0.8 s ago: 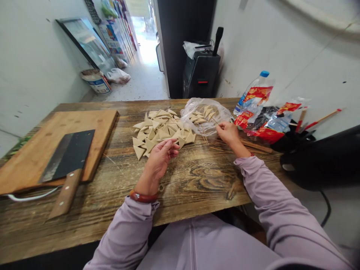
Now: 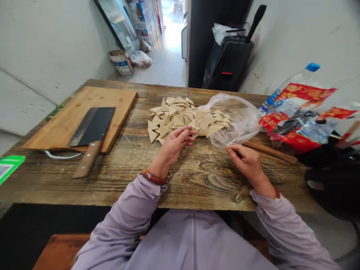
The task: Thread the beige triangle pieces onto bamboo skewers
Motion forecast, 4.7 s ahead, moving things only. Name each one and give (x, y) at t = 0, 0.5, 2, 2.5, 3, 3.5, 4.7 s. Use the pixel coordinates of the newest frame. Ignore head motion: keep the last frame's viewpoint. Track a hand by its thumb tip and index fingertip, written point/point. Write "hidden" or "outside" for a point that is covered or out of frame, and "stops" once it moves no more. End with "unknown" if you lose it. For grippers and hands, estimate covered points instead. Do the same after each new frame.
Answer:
bamboo skewer loaded with beige triangles: (210, 124) (196, 134) (230, 123) (231, 120) (225, 114) stops
beige triangle piece: (186, 130) (177, 129) (174, 126) (174, 126) (174, 125) (176, 125) (178, 127)
left hand: (190, 130)/(192, 129) (187, 129)/(187, 128) (180, 124)/(180, 124) (180, 124)/(182, 124) (180, 124)/(182, 124) (181, 125)/(183, 125) (184, 126)/(186, 127)
right hand: (229, 152)/(226, 152) (224, 158)/(220, 159) (241, 141)/(238, 142) (240, 134)/(236, 134) (218, 138)/(214, 132) (216, 133)/(213, 130) (219, 136)/(215, 136)

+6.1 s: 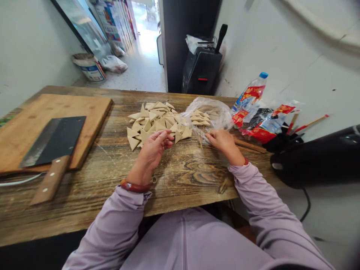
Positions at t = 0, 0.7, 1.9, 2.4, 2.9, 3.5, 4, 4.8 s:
thin bamboo skewer: hidden hidden hidden hidden hidden (226, 149) (204, 145) (199, 163)
beige triangle piece: (164, 133) (163, 133) (164, 133) (164, 133) (164, 133) (145, 130) (160, 126) (172, 132)
left hand: (169, 132)/(171, 133) (170, 132)/(171, 133) (170, 133)/(171, 132) (170, 133)/(171, 133) (169, 132)/(171, 133) (151, 125)/(153, 126) (168, 131)/(169, 127) (171, 137)/(167, 137)
right hand: (207, 135)/(211, 140) (215, 135)/(213, 137) (211, 137)/(211, 140) (213, 136)/(211, 137) (214, 136)/(212, 136) (215, 133)/(214, 130) (197, 132)/(191, 127) (188, 139)/(181, 140)

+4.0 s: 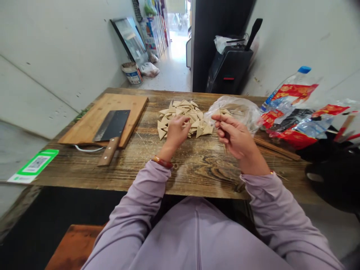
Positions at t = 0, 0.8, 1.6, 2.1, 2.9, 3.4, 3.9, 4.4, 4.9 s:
thin bamboo skewer: (223, 137) (216, 156) (212, 162) (213, 161) (213, 161) (213, 160) stops
beige triangle piece: (183, 119) (193, 124) (193, 126) (193, 126) (195, 126) (196, 126) (194, 129) stops
left hand: (190, 123)/(191, 121) (193, 129)/(189, 129) (190, 126)/(190, 125) (191, 127)/(191, 127) (194, 127)/(192, 127) (195, 129)/(193, 128) (194, 126)/(196, 130) (196, 127)/(198, 132) (196, 127)/(197, 134)
right hand: (217, 124)/(212, 119) (208, 132)/(201, 133) (201, 145)/(193, 137) (201, 144)/(193, 135) (201, 144)/(193, 135) (201, 142)/(195, 137) (200, 143)/(197, 142) stops

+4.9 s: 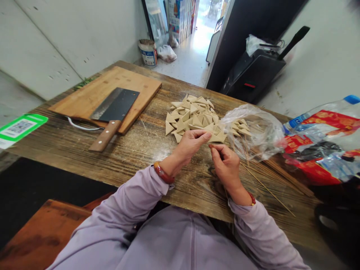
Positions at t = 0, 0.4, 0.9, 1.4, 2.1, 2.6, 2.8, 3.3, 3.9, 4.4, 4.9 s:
beige triangle piece: (211, 136) (212, 136) (210, 133) (211, 133) (213, 137) (214, 135) (215, 136) (214, 137) (213, 137) (206, 141) (205, 141)
beige triangle piece: hidden hidden hidden hidden hidden hidden hidden (191, 130) (195, 126) (197, 124) (199, 126)
left hand: (216, 134)/(213, 141) (217, 135)/(212, 142) (213, 133)/(210, 138) (212, 131)/(209, 138) (217, 135)/(209, 143) (202, 120)/(202, 124) (190, 117)/(190, 119) (194, 136)/(191, 133) (198, 134)/(198, 131) (199, 123)/(196, 125) (202, 125)/(198, 124)

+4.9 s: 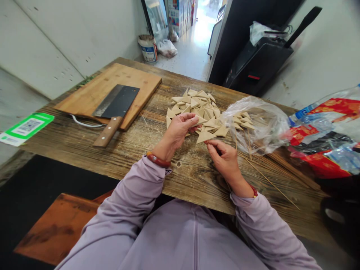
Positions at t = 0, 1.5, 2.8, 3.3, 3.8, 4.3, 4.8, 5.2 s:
beige triangle piece: (205, 135) (206, 134) (209, 126) (209, 127) (211, 131) (209, 132) (205, 136) (205, 136)
left hand: (202, 119)/(198, 118) (207, 124)/(201, 123) (207, 123)/(205, 124) (209, 125)/(206, 127) (213, 129)/(209, 133) (207, 120)/(205, 124) (201, 115)/(199, 122) (202, 116)/(200, 124)

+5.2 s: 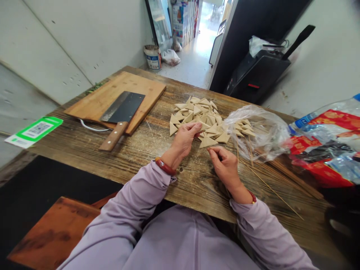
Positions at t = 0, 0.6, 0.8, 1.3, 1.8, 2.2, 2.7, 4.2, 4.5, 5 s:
left hand: (205, 123)/(203, 130) (208, 124)/(205, 131) (208, 125)/(205, 132) (209, 125)/(205, 132) (208, 125)/(205, 132) (209, 125)/(205, 133) (209, 125)/(205, 134) (213, 132)/(212, 131) (211, 131)/(209, 132) (214, 133)/(212, 133)

